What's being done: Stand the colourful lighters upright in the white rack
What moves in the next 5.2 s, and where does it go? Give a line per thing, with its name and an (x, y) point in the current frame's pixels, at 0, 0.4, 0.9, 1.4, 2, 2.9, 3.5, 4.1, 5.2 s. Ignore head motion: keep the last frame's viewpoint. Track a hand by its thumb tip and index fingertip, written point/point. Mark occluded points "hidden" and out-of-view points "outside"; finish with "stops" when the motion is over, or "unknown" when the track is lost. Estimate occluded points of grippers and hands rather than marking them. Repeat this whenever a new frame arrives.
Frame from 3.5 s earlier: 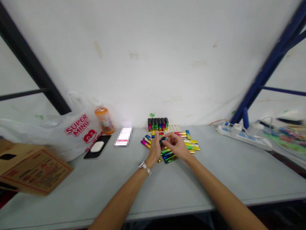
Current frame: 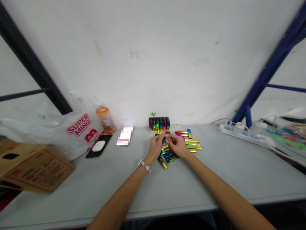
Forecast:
blue-gold iridescent lighter: (164, 139) (163, 139) (162, 139) (162, 140) (163, 141) (171, 121) stops
left hand: (164, 132)/(166, 144) (165, 134)/(165, 143) (163, 130)/(165, 143) (163, 135)/(164, 144) (158, 132)/(168, 141) (155, 132)/(161, 137) (154, 132)/(160, 137) (150, 131)/(156, 135) (164, 133)/(164, 131)
right hand: (166, 141)/(165, 142) (168, 142)/(165, 142) (167, 142)/(165, 142) (167, 142)/(165, 142) (163, 142)/(163, 138) (172, 119)/(171, 118) (172, 120)/(170, 117) (168, 136)/(166, 132) (174, 131)/(172, 136)

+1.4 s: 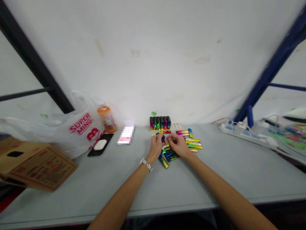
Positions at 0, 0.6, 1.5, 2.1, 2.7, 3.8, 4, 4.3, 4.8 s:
blue-gold iridescent lighter: (163, 139) (164, 140) (172, 120) stops
red-gold iridescent lighter: (165, 132) (165, 132) (165, 132) (165, 132) (165, 132) (161, 131) (163, 133) (165, 138) (165, 139)
left hand: (164, 135)/(165, 143) (159, 131)/(169, 140) (156, 131)/(162, 136) (155, 131)/(161, 136) (151, 130)/(157, 134) (165, 132)/(165, 130) (165, 131)/(166, 131) (164, 130)/(168, 143) (165, 133)/(167, 143)
right hand: (168, 141)/(165, 141) (164, 141)/(164, 137) (173, 119)/(172, 118) (173, 119)/(171, 116) (169, 135)/(167, 131) (175, 130)/(173, 136) (174, 132)/(174, 138) (169, 136)/(172, 143) (168, 138)/(171, 144)

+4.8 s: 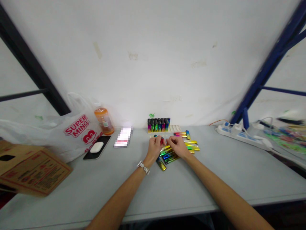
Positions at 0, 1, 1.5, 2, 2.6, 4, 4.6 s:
red-gold iridescent lighter: (162, 141) (161, 141) (161, 141) (164, 143) (173, 125) (170, 122) (170, 122)
blue-green iridescent lighter: hidden hidden hidden hidden hidden (159, 139) (161, 133)
right hand: (166, 140)/(169, 147) (166, 140)/(169, 147) (166, 141)/(168, 146) (164, 144)/(164, 141) (174, 122)/(173, 121) (161, 139)/(163, 139) (161, 138)/(163, 139)

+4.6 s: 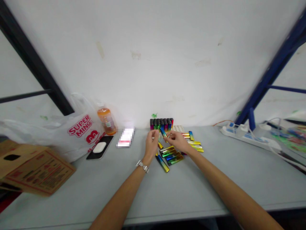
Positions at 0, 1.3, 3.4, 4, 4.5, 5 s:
blue-green iridescent lighter: (164, 134) (165, 141) (165, 144) (176, 126) (173, 125) (174, 125)
left hand: (157, 131)/(158, 132) (164, 135)/(167, 147) (160, 134)/(170, 147) (165, 136)/(168, 138) (163, 136)/(166, 140) (162, 136)/(165, 141)
right hand: (163, 139)/(166, 139) (172, 137)/(171, 146) (166, 143)/(165, 141) (176, 123)/(175, 124) (173, 121)/(172, 120) (174, 122)/(173, 120)

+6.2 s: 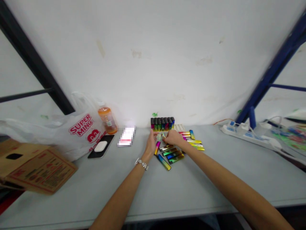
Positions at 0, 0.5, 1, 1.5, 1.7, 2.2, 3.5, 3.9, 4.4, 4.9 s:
gold iridescent lighter: (164, 137) (164, 137) (164, 137) (166, 140) (166, 140) (164, 140) (167, 141) (177, 131) (176, 123) (174, 125)
left hand: (151, 129)/(158, 134) (167, 133)/(168, 134) (165, 132)/(169, 136) (167, 134)/(170, 135) (166, 133)/(169, 134) (163, 132)/(169, 134) (163, 133)/(167, 131) (166, 134)/(167, 131) (164, 134)/(169, 137) (159, 132)/(164, 137)
right hand: (163, 139)/(167, 140) (165, 142)/(167, 145) (172, 135)/(170, 143) (173, 134)/(169, 145) (172, 135)/(168, 145) (171, 136)/(168, 145) (166, 143)/(167, 140) (177, 129)/(179, 128) (176, 123)/(174, 122) (176, 125)/(174, 121)

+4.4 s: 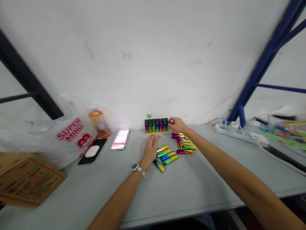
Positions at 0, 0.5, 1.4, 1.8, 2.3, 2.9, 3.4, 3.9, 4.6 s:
gold-green iridescent lighter: (162, 148) (162, 148) (160, 150) (159, 143) (158, 138) (157, 140) stops
left hand: (157, 136)/(162, 138) (152, 134)/(157, 138) (145, 132)/(154, 136) (148, 132)/(153, 135) (162, 137)/(161, 136) (155, 132)/(162, 143) (159, 133)/(161, 146) (155, 133)/(160, 147) (157, 135)/(159, 146)
right hand: (170, 125)/(168, 123) (170, 126)/(168, 122) (163, 149)/(162, 148) (164, 146)/(163, 143) (160, 142)/(162, 142) (166, 138)/(166, 141) (165, 139)/(167, 144) stops

